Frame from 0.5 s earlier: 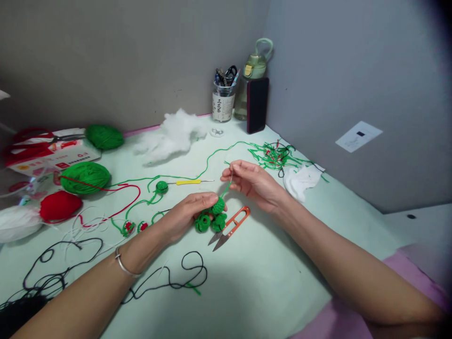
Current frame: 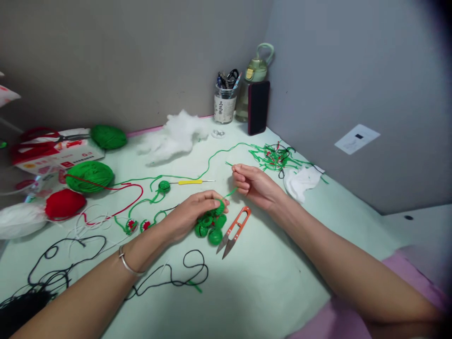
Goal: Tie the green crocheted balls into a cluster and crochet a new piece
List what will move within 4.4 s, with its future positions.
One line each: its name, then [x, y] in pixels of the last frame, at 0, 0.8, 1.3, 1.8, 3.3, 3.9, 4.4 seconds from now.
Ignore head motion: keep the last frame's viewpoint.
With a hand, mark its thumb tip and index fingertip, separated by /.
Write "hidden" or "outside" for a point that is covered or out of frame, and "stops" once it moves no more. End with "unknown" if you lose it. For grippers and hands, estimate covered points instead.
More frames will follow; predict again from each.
cluster of green crocheted balls: [213, 223] [200, 206] [204, 206] [204, 206] [201, 215] stops
orange thread snips: [234, 232] [234, 232] [239, 207] [218, 187] [231, 252] stops
left hand: [222, 203]/[225, 207] [208, 187]/[214, 177] [214, 197]/[217, 175] [215, 196]/[215, 171] [192, 175]/[200, 165] [136, 234]/[133, 228] [145, 231]/[149, 231]
right hand: [231, 169]/[238, 173] [234, 194]/[230, 193] [235, 207]/[233, 216] [220, 189]/[224, 200] [234, 186]/[232, 190] [223, 194]/[216, 192] [218, 201]/[219, 201]

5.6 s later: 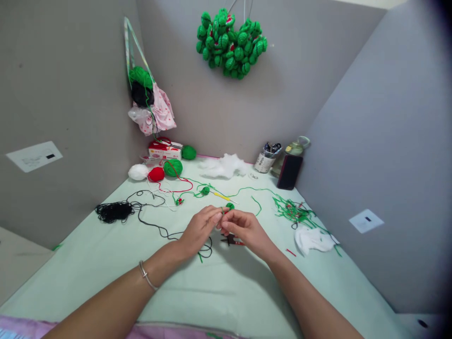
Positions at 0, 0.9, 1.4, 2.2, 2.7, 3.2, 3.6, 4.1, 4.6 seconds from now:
left hand: [222, 214]/[225, 228] [217, 217]/[226, 204] [217, 220]/[229, 203] [216, 220]/[229, 203] [214, 220]/[226, 207] [211, 221]/[226, 210] [210, 222]/[224, 212] [209, 219]/[225, 214] [216, 215]/[214, 215]
right hand: [222, 223]/[224, 228] [225, 217]/[218, 221] [227, 218]/[221, 219] [226, 218]/[218, 216] [223, 217]/[217, 219] [223, 216]/[221, 219] [223, 217]/[224, 222] [222, 216]/[219, 220] [221, 219]/[218, 223]

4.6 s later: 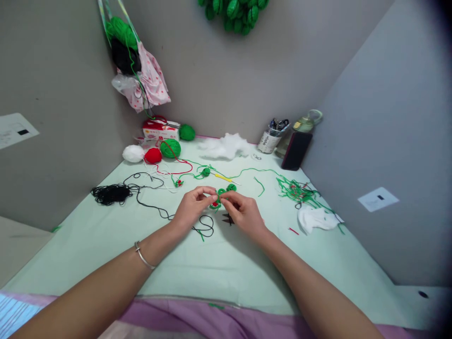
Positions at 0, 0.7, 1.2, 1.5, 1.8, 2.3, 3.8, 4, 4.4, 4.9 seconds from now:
small red and green crocheted piece: [214, 204] [214, 203] [214, 204] [214, 203] [214, 203] [215, 203] [219, 209] [220, 209] [219, 220] [252, 204]
thin metal yarn needle: hidden hidden hidden hidden hidden hidden [229, 192] [237, 184] [244, 181] hidden
left hand: [217, 196]/[215, 196] [215, 198]/[212, 202] [216, 197]/[215, 197] [218, 196]/[215, 199] [218, 197]/[214, 201] [215, 200]/[213, 203] [225, 203]/[225, 199] [225, 201]/[225, 203] [229, 211]/[227, 214] [225, 212]/[228, 208]
right hand: [223, 200]/[220, 204] [223, 203]/[217, 206] [224, 203]/[219, 205] [223, 203]/[218, 205] [224, 203]/[219, 205] [226, 201]/[221, 204] [231, 192]/[232, 196] [239, 186]/[240, 189] [252, 178]/[254, 182] [257, 175]/[258, 178]

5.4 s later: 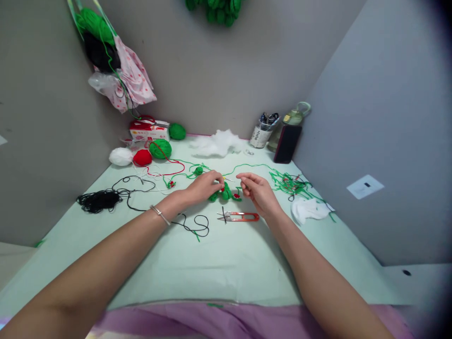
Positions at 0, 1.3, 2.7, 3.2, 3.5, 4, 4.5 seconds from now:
cluster of green crocheted balls: [222, 192] [219, 199] [209, 195] stops
small red and green crocheted piece: [237, 196] [232, 202] [221, 202] [221, 203] [220, 203] [220, 204] hidden
left hand: [223, 186]/[223, 189] [214, 195]/[213, 203] [215, 196]/[213, 197] [216, 197]/[213, 197] [215, 197]/[213, 197] [215, 197]/[213, 197] [212, 194]/[212, 193]
right hand: [240, 178]/[237, 178] [236, 174]/[241, 192] [224, 188]/[226, 189] [222, 192]/[222, 192] [223, 191]/[223, 191] [223, 192]/[222, 193] [224, 200]/[214, 204]

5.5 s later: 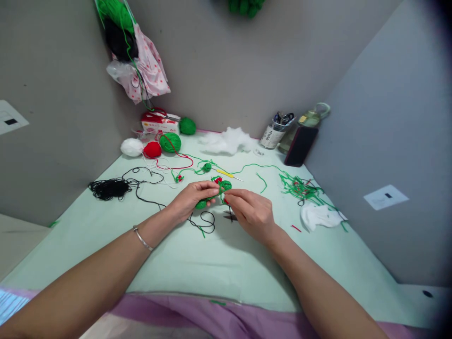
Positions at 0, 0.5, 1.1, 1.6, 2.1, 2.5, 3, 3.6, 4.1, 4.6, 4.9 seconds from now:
cluster of green crocheted balls: [218, 188] [219, 188] [218, 191] [225, 212] [220, 212] [221, 216] [219, 212] [219, 205] [220, 203] [220, 204] [221, 199]
small red and green crocheted piece: hidden [227, 201] [228, 200] [229, 204] [230, 208] [231, 212] [230, 208] [221, 202] [218, 198] stops
left hand: [223, 192]/[221, 192] [224, 192]/[218, 192] [226, 194]/[221, 194] [230, 206]/[229, 209] [228, 202]/[222, 207] [226, 206]/[222, 208] [227, 201]/[223, 205] [222, 194]/[225, 199] [219, 196]/[220, 196] stops
right hand: [234, 199]/[222, 202] [236, 192]/[231, 195] [227, 192]/[228, 197] [230, 195]/[216, 190] [228, 202]/[225, 205] [243, 186]/[242, 188] [250, 179]/[246, 175] [237, 191]/[239, 196] stops

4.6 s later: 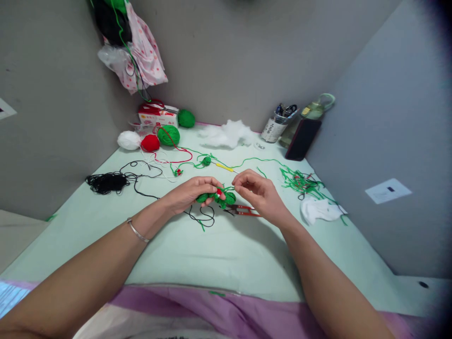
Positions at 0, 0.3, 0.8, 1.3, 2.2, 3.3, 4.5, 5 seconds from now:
cluster of green crocheted balls: [220, 198] [221, 193] [220, 191] [219, 191] [220, 193] [220, 194] [223, 203] [224, 208]
small red and green crocheted piece: [220, 192] [221, 190] [221, 189] [221, 190] [225, 190] [226, 192] [227, 199] [221, 207]
left hand: [219, 190]/[221, 192] [218, 189]/[222, 188] [222, 189]/[223, 185] [222, 189]/[223, 185] [225, 190]/[220, 187] [225, 192]/[222, 188] [227, 197]/[225, 195] [229, 201]/[225, 202]
right hand: [236, 186]/[237, 192] [238, 184]/[239, 190] [234, 185]/[237, 188] [231, 186]/[234, 191] [231, 186]/[228, 185] [233, 188]/[228, 188] [230, 185]/[231, 191] [225, 190]/[229, 197]

